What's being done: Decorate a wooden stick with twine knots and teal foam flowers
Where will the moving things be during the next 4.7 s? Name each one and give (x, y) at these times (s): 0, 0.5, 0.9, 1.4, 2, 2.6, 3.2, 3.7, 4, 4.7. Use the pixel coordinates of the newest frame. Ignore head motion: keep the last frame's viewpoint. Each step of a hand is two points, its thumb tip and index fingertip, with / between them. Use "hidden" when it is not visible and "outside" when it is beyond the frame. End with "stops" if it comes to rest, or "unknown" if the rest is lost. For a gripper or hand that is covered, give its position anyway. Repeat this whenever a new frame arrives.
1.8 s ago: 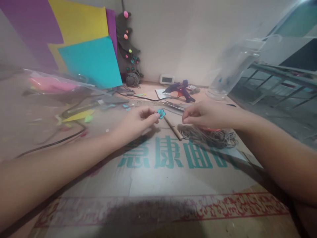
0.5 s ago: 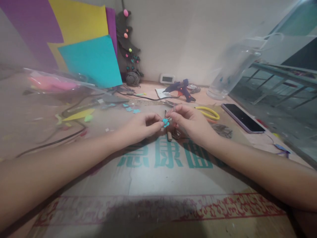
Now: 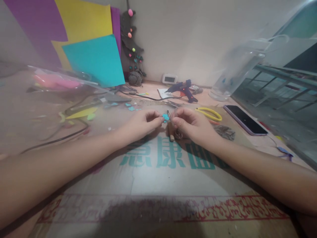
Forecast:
teal foam flower: (166, 118) (168, 124) (166, 116) (167, 117) (164, 128) (163, 128) (169, 119) (168, 119) (167, 119) (169, 122)
left hand: (165, 119)/(161, 127) (166, 125)/(163, 131) (165, 118)/(161, 124) (166, 119)/(163, 125) (167, 124)/(168, 126) (165, 118)/(163, 118) (167, 117)/(165, 118) (168, 122)/(169, 120) (171, 124)/(169, 124) (168, 121)/(167, 125)
right hand: (170, 119)/(174, 121) (171, 118)/(167, 120) (167, 121)/(168, 122) (166, 121)/(170, 123) (165, 129)/(167, 133) (166, 130)/(167, 133) (172, 121)/(174, 125) (172, 120)/(173, 125) (171, 122)/(173, 125) (171, 123)/(173, 127)

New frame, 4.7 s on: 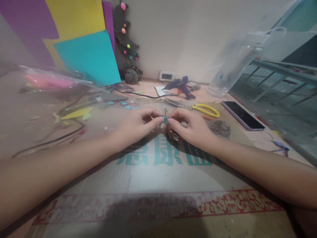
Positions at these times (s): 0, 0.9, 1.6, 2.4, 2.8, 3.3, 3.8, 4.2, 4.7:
teal foam flower: (165, 120) (165, 118) (163, 115) (163, 114) (162, 113) (164, 117) stops
left hand: (165, 119)/(164, 123) (165, 119)/(162, 127) (163, 114)/(158, 123) (163, 112)/(158, 122) (162, 112)/(156, 121) (164, 116)/(159, 125) stops
right hand: (168, 121)/(170, 124) (168, 122)/(168, 120) (168, 120)/(166, 111) (162, 122)/(171, 113) (166, 122)/(167, 113) (166, 120)/(163, 117) (167, 119)/(166, 113) (167, 117)/(166, 121) (167, 118)/(167, 118)

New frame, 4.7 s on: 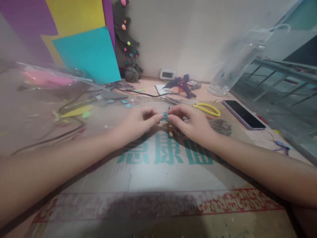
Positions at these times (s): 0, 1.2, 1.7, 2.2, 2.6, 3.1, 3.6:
teal foam flower: (165, 117) (162, 110) (162, 109) (161, 108) (156, 102) stops
scissors with yellow and red handles: (192, 106) (192, 106) (201, 91) (210, 75) (211, 89) (203, 96) (198, 99)
left hand: (165, 115)/(159, 125) (161, 113)/(157, 120) (161, 111)/(157, 119) (159, 109)/(157, 115) (156, 102)/(151, 109) (155, 103)/(150, 110) (155, 105)/(151, 112)
right hand: (168, 116)/(168, 117) (191, 101)/(186, 99) unknown

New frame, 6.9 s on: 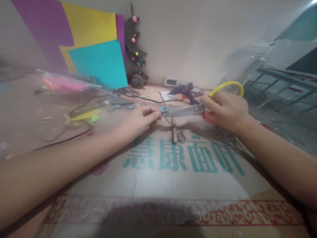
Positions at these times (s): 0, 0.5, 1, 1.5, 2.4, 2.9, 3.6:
teal foam flower: (163, 110) (163, 110) (163, 110) (164, 110) (163, 108) (166, 113) (169, 114)
scissors with yellow and red handles: (201, 110) (200, 110) (200, 110) (200, 111) (211, 105) (197, 111) (200, 109)
gray-brown twine: (217, 136) (217, 136) (217, 135) (217, 135) (216, 133) (216, 136) (182, 135)
right hand: (205, 105)/(200, 101) (206, 105)/(200, 101) (207, 106)/(198, 101) (204, 108)/(197, 101) (212, 102)/(208, 99) (198, 115)/(192, 107) (171, 116)/(171, 119)

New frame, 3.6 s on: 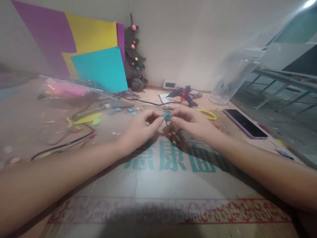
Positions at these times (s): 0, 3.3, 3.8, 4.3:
teal foam flower: (167, 117) (153, 98) (144, 77) (152, 90)
scissors with yellow and red handles: (197, 112) hidden (194, 119) (190, 118)
gray-brown twine: (180, 137) (219, 135) (207, 139) (193, 138)
left hand: (165, 119)/(163, 124) (153, 97)/(149, 107) (145, 76)/(146, 89) (151, 87)/(152, 99)

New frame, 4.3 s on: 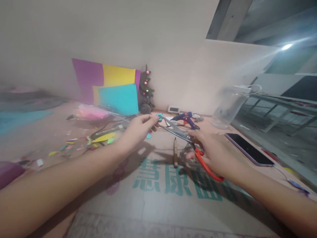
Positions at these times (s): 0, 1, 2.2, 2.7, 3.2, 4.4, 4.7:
teal foam flower: (160, 118) (165, 123) (169, 133) (169, 142) stops
scissors with yellow and red handles: (192, 141) (190, 139) (199, 130) (193, 140) (187, 138) stops
blue hot glue gun: (186, 118) (186, 118) (186, 118) (186, 118) (186, 118) (198, 142) (196, 145)
gray-brown twine: (193, 161) (187, 160) stops
left hand: (160, 116)/(159, 124) (163, 134)/(166, 138) (168, 133)/(164, 142) (169, 143)/(165, 150) (169, 143)/(163, 151) (166, 141)/(162, 148) (166, 141)/(162, 148)
right hand: (188, 151)/(187, 138) (186, 149)/(188, 135) (194, 140)/(194, 127) (196, 140)/(195, 136) (183, 125)/(186, 122) (192, 146)/(189, 146) (189, 147)/(193, 149)

